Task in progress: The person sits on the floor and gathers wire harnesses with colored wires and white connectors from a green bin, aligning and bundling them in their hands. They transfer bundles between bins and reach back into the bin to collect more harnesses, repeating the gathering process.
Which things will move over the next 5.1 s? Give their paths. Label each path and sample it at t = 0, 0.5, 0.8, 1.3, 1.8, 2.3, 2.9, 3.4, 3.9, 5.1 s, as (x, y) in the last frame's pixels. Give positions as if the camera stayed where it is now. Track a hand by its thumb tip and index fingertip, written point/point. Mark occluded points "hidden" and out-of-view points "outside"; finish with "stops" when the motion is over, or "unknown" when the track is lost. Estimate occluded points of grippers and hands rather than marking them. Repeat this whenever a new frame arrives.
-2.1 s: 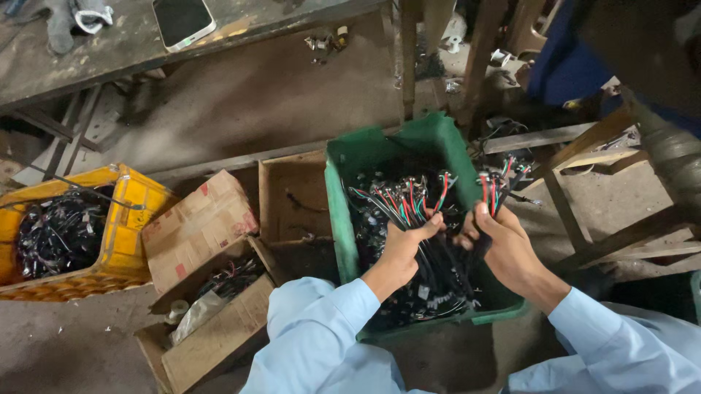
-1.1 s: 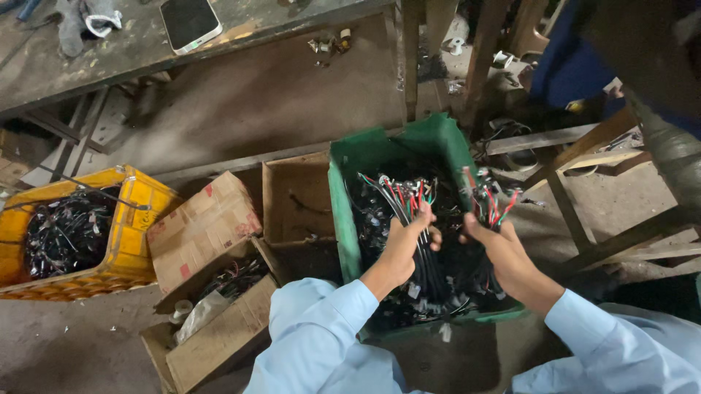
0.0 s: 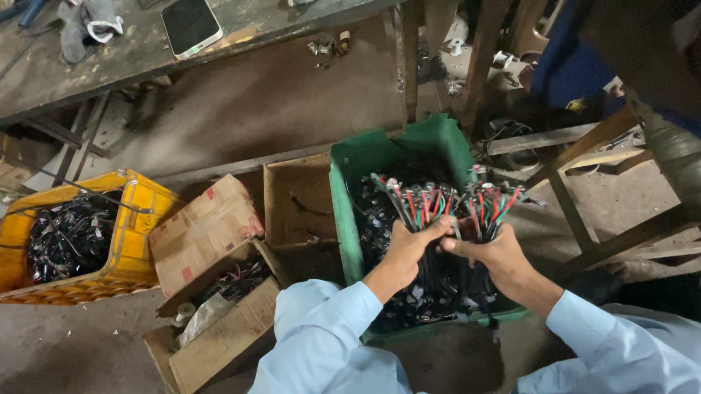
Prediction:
right hand: (452, 243)/(452, 228) (469, 215)/(470, 227) (453, 236)/(452, 227) (448, 244)/(446, 235) (459, 227)/(455, 233) (456, 230)/(452, 225) (458, 228)/(463, 226) (453, 236)/(457, 226) (459, 236)/(461, 227) (447, 247)/(453, 235)

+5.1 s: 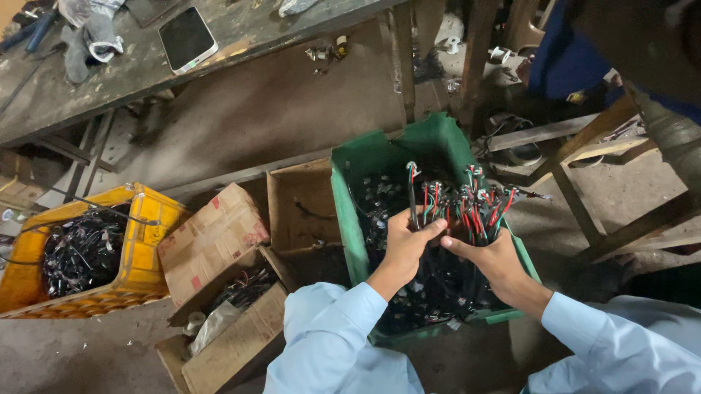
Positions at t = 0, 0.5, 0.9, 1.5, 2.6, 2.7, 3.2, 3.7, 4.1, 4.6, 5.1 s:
bundle of wire harnesses: (479, 235) (480, 229) (472, 239) (481, 232) (477, 240) (477, 241) (445, 238) (475, 216) (498, 215) (499, 219) (500, 221)
left hand: (443, 222)/(442, 214) (439, 214)/(443, 219) (434, 214)/(432, 216) (452, 223)/(455, 229) (443, 217)/(450, 231) (431, 211)/(448, 226) (429, 215)/(453, 231) (452, 177)/(496, 206) (452, 200)/(461, 203) (458, 212)/(461, 207) (453, 216)/(456, 211)
right hand: (446, 243)/(451, 231) (461, 224)/(462, 223) (442, 254)/(452, 242) (451, 242)/(453, 226) (451, 244)/(449, 232) (458, 240)/(449, 231) (417, 264)/(424, 224) (443, 220)/(442, 209) (475, 208)/(481, 212) (476, 210)/(483, 215) (478, 212)/(487, 215)

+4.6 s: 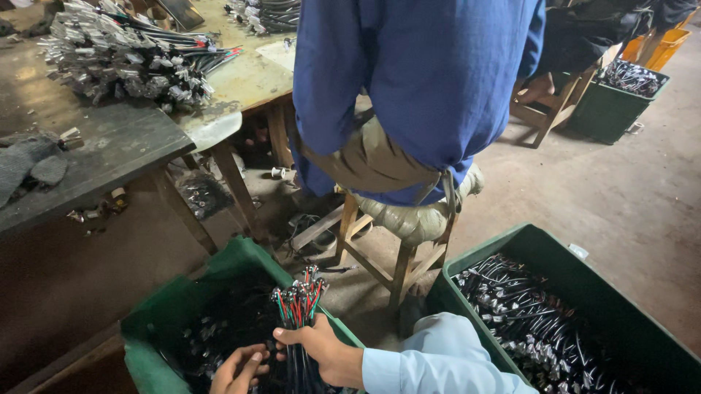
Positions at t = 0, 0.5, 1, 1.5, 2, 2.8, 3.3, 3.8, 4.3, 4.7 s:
bundle of wire harnesses: (299, 328) (300, 330) (300, 331) (300, 331) (302, 329) (308, 326) (313, 324) (316, 323) (330, 313) (332, 302)
left hand: (266, 340)/(271, 332) (264, 346)/(268, 339) (269, 348)/(270, 340) (273, 354)/(266, 339) (279, 358)/(272, 341) (281, 359)/(261, 329) (289, 358)/(259, 323) (297, 360)/(277, 323) (291, 343)/(296, 344) (288, 326)/(315, 342)
right hand: (276, 332)/(285, 332) (277, 333)/(288, 331) (278, 338)/(285, 334) (281, 341)/(296, 327) (280, 341)/(290, 332) (289, 332)/(298, 323) (293, 331)/(302, 325) (295, 330)/(304, 323) (311, 299)/(315, 301) (317, 290)/(323, 291)

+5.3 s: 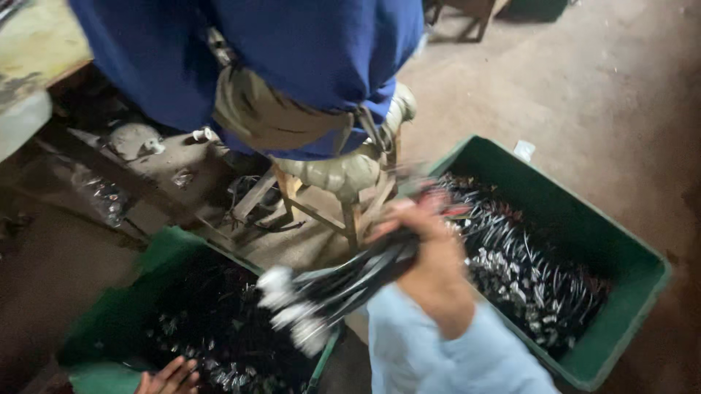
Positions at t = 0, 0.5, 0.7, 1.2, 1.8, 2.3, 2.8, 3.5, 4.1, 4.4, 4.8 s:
bundle of wire harnesses: (372, 263) (543, 224) (483, 202) hidden hidden hidden hidden hidden hidden hidden hidden
left hand: (148, 336)/(204, 320) (204, 341)/(231, 324) (194, 361)/(208, 340) outside outside outside outside outside outside outside outside
right hand: (407, 214)/(410, 213) (549, 182)/(549, 182) (510, 168)/(509, 175) (287, 281)/(284, 263) (224, 360)/(211, 353) (203, 380)/(191, 369) (166, 372)/(157, 369) (192, 329)/(177, 324) (207, 372)/(157, 370) (208, 368)/(165, 369) (210, 369)/(178, 368)

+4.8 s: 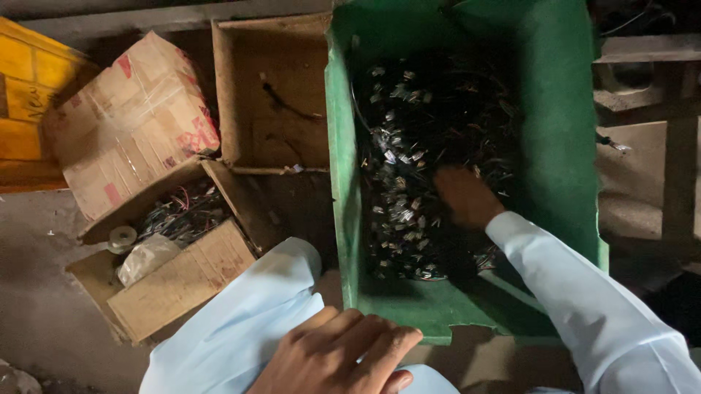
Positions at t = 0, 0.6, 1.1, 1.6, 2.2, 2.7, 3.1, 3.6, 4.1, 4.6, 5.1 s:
large bundle of wire harnesses: hidden hidden hidden hidden hidden hidden (443, 192) (668, 219) outside outside outside
left hand: (408, 373)/(411, 329) (400, 368)/(420, 353) outside/(415, 360) outside/(410, 359) outside/(395, 348) outside/(380, 335) outside/(367, 362) (417, 344)/(398, 323) (436, 287)/(452, 244) (567, 392)/(561, 308) (536, 324)/(525, 301)
right hand: (448, 208)/(429, 174) (431, 201)/(415, 183) (428, 188)/(418, 174) (436, 211)/(410, 187) (441, 240)/(414, 201) (437, 213)/(410, 191) (450, 204)/(449, 166) (602, 248)/(604, 218) outside outside outside

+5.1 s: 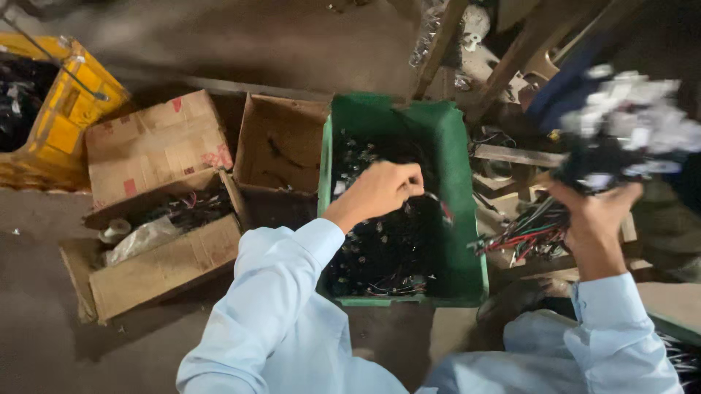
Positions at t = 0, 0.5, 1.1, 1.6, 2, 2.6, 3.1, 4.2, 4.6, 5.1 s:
large bundle of wire harnesses: (586, 181) (487, 203) (483, 203) (468, 230) (468, 267) (437, 227) (435, 211) (444, 204) (452, 214) (460, 222)
single wire harness: hidden hidden hidden hidden hidden hidden (469, 216) (547, 208) (503, 221) (541, 238)
left hand: (420, 193)/(417, 188) (451, 206)/(458, 203) (465, 205)/(450, 177) (441, 203)/(451, 236) (453, 214)/(465, 266) (444, 216)/(451, 219) (451, 205)/(463, 207) (464, 204)/(458, 186) (466, 220)/(467, 204) (457, 218)/(486, 219)
right hand: (551, 184)/(605, 159) (469, 219)/(478, 176) (461, 225)/(464, 186) (487, 250)/(529, 183) (461, 297)/(456, 284) (465, 221)/(445, 205) (504, 215)/(545, 199) (549, 204)/(531, 213) (484, 220)/(484, 221) (547, 196)/(529, 199)

